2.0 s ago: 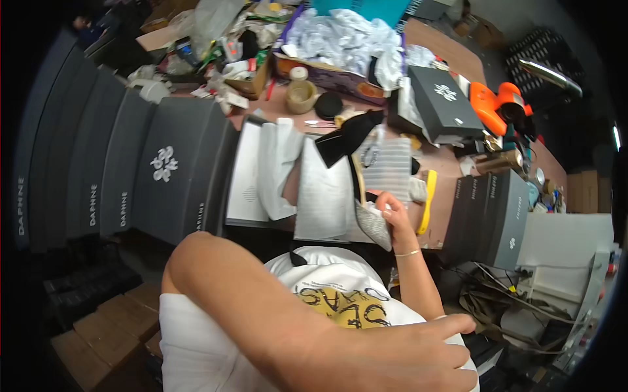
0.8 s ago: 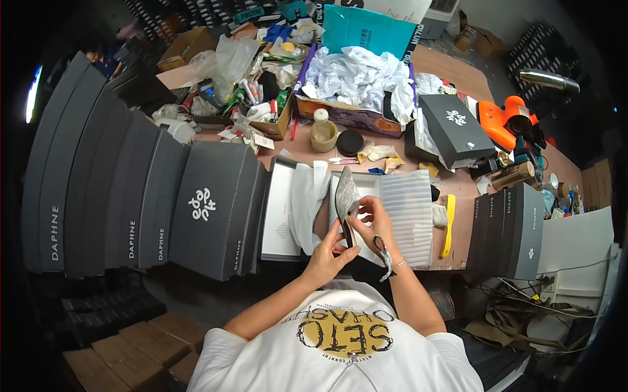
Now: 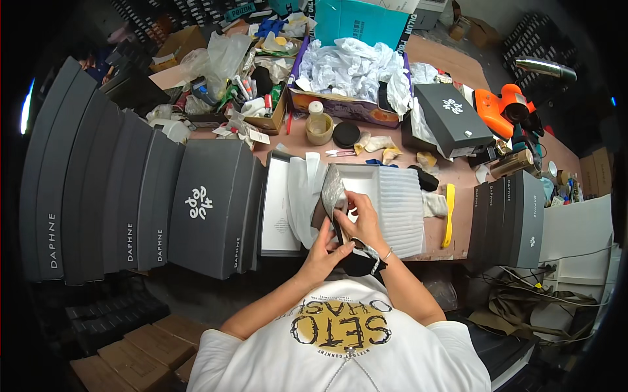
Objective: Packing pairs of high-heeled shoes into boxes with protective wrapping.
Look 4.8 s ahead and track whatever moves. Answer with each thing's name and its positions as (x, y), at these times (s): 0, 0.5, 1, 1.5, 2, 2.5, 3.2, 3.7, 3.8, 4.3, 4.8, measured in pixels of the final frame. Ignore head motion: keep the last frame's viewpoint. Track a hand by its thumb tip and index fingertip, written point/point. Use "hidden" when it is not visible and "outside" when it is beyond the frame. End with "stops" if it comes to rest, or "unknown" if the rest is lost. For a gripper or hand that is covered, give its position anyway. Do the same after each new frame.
silver and black high-heeled shoe: (341, 225) (333, 221) (314, 219) (318, 223) (313, 216) (319, 233) (307, 241) (319, 237) (324, 238) (320, 233) (312, 238)
white toe insert: hidden hidden (307, 218) (347, 205) (367, 191) (367, 191) hidden hidden hidden (328, 220) (306, 218)
crumpled white paper wad: hidden hidden (362, 193) (354, 180) (354, 180) (354, 180) (357, 183) (354, 182) (354, 181) (353, 179) (342, 205)
left hand: (351, 243)/(331, 217) (344, 247)/(326, 223) (313, 236)/(319, 228) (320, 241)/(315, 223) (316, 229)/(316, 215) (293, 181)/(309, 184) (276, 208)/(311, 211) (299, 211)/(326, 215) (306, 212)/(332, 218) (293, 206)/(325, 206) (307, 224)/(318, 225)
right hand: (337, 213)/(348, 190) (328, 218)/(337, 201) (349, 201)/(359, 188) (344, 214)/(346, 203) (293, 199)/(305, 195) (296, 198)/(296, 197) (353, 204)/(354, 188) (357, 192)/(352, 187) (354, 188)/(352, 185) (347, 229)/(340, 220) (338, 205)/(334, 201)

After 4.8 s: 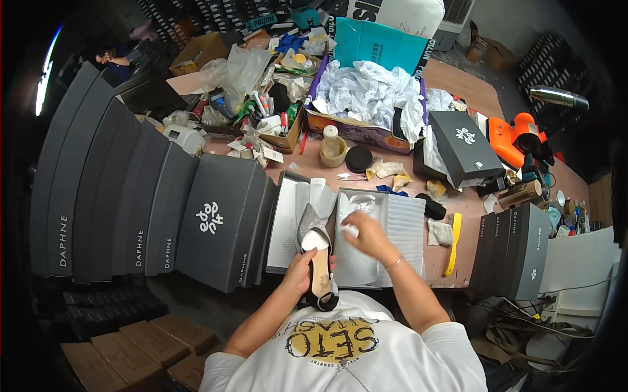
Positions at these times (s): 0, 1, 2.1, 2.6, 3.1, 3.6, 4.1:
silver and black high-heeled shoe: (318, 260) (323, 260) (421, 253) (418, 240) stops
ribbed white foam sheet: (400, 238) (400, 238) (385, 241) (379, 230) (377, 228) (392, 215) (399, 218)
white toe insert: (314, 240) (322, 234) (425, 233) hidden hidden hidden hidden
left hand: (315, 246)/(325, 247) (315, 240)/(333, 247) (363, 236)/(363, 227) (347, 283)/(349, 282) (332, 229)/(325, 220) (342, 220)/(342, 224) (349, 221)/(345, 215)
right hand: (346, 231)/(343, 226) (362, 212)/(364, 195) (423, 233)/(436, 217) (359, 255)/(360, 252) (347, 258)/(358, 240) (380, 242)/(396, 221) (389, 245)/(393, 233)

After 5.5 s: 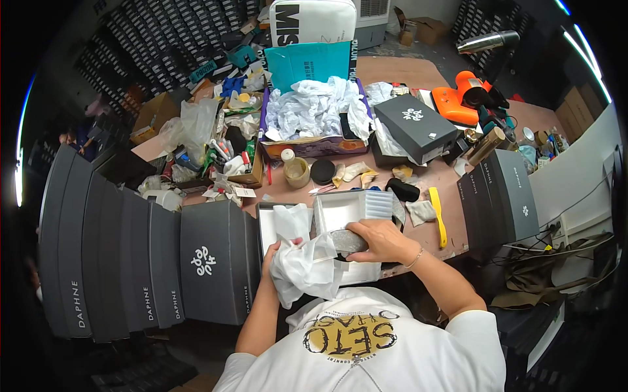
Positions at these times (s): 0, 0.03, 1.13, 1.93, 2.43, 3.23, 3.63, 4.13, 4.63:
silver and black high-heeled shoe: (332, 247) (334, 244) (331, 252) (337, 264) (349, 264) (325, 270) (326, 269) stops
white fabric shoe bag: (302, 269) (305, 264) (353, 247) stops
left hand: (280, 242)/(298, 239) (272, 240)/(289, 236) (315, 231)/(340, 232) (313, 242)/(328, 239) (325, 243)/(340, 243) (297, 257)/(323, 251) (302, 255)/(329, 252) stops
right hand: (353, 257)/(350, 228) (355, 252)/(357, 225) (345, 227)/(344, 217) (327, 246)/(332, 224) (340, 250)/(344, 230) (343, 237)/(341, 233) (325, 257)/(323, 254) (328, 261)/(329, 257) (330, 263)/(331, 260)

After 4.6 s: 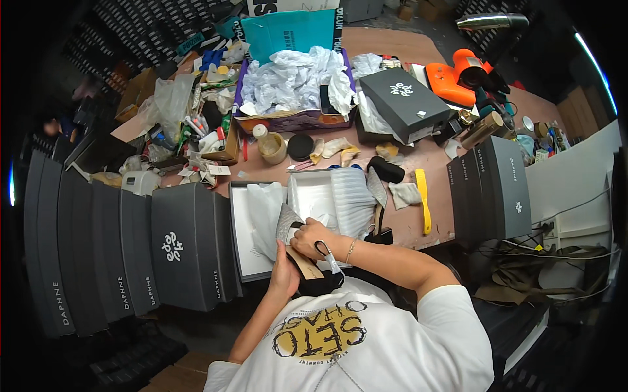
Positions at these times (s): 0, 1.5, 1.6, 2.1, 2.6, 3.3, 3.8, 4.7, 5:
silver and black high-heeled shoe: (302, 257) (294, 257) (291, 254) (295, 255) (293, 255) (296, 255) (286, 257) (291, 252) (293, 251)
left hand: (275, 239)/(301, 236) (257, 209)/(268, 201) (257, 205)/(268, 198) (291, 253)/(291, 242) (274, 242)/(295, 238) (278, 242)/(295, 237) (280, 247)/(292, 248) (287, 242)/(297, 244) (285, 246)/(297, 238)
right hand: (303, 248)/(303, 245) (271, 263)/(273, 241) (267, 255)/(268, 234) (312, 203)/(312, 202) (309, 204)/(302, 196) (293, 244)/(291, 237) (316, 199)/(311, 195) (304, 225)/(301, 214) (300, 243)/(295, 235)

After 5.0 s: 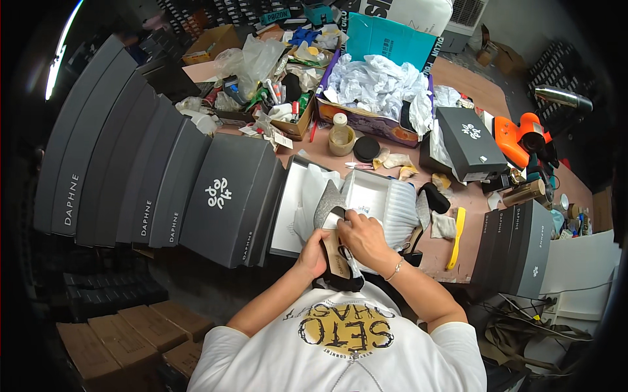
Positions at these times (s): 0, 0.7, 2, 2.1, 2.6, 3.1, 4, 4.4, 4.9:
silver and black high-heeled shoe: (335, 240) (338, 238) (328, 238) (325, 239) (333, 236) (346, 226) (338, 219) (343, 219) (372, 229)
white fabric shoe bag: (365, 236) (365, 236) (362, 250) stops
crumpled white paper wad: hidden hidden (365, 227) (365, 227) (333, 223) (346, 208) hidden hidden hidden
left hand: (328, 232)/(340, 229) (333, 232)/(343, 228) (322, 227)/(336, 232) (321, 229)/(333, 234) (322, 220)/(340, 222) (342, 208)/(356, 219) (339, 200)/(356, 218) (347, 199)/(361, 205) (341, 218)/(348, 216)
right hand: (345, 235)/(344, 225) (351, 230)/(349, 216) (346, 272)/(345, 260) (354, 259)/(354, 249) (343, 232)/(341, 217) (352, 207)/(363, 179) (346, 286)/(352, 255) (349, 275)/(370, 230) (367, 252)/(374, 233)

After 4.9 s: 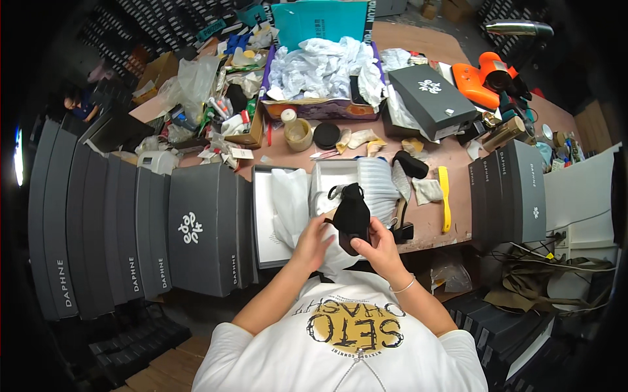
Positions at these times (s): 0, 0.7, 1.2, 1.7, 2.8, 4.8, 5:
silver and black high-heeled shoe: (402, 203) (402, 204) (424, 199) (337, 214) stops
silver and black high-heeled shoe: (350, 218) (339, 183) (331, 192) (309, 194) (298, 223) (285, 207) (288, 201)
black cloth: (411, 165) (411, 165) (411, 165) (404, 160) (340, 218) (344, 214) (281, 230)
white toe insert: hidden hidden (424, 176) (347, 193) hidden hidden hidden
left hand: (317, 215)/(325, 210) (336, 213)/(338, 202) (333, 213)/(339, 198) (320, 209)/(325, 199) (318, 232)/(314, 222) (306, 228)/(312, 210) (313, 223)/(313, 213)
right hand: (349, 245)/(353, 222) (404, 220)/(398, 213) (426, 213)/(419, 201) (406, 170)/(405, 161) (368, 231)/(346, 221) (359, 216)/(344, 191) (313, 241)/(292, 217)

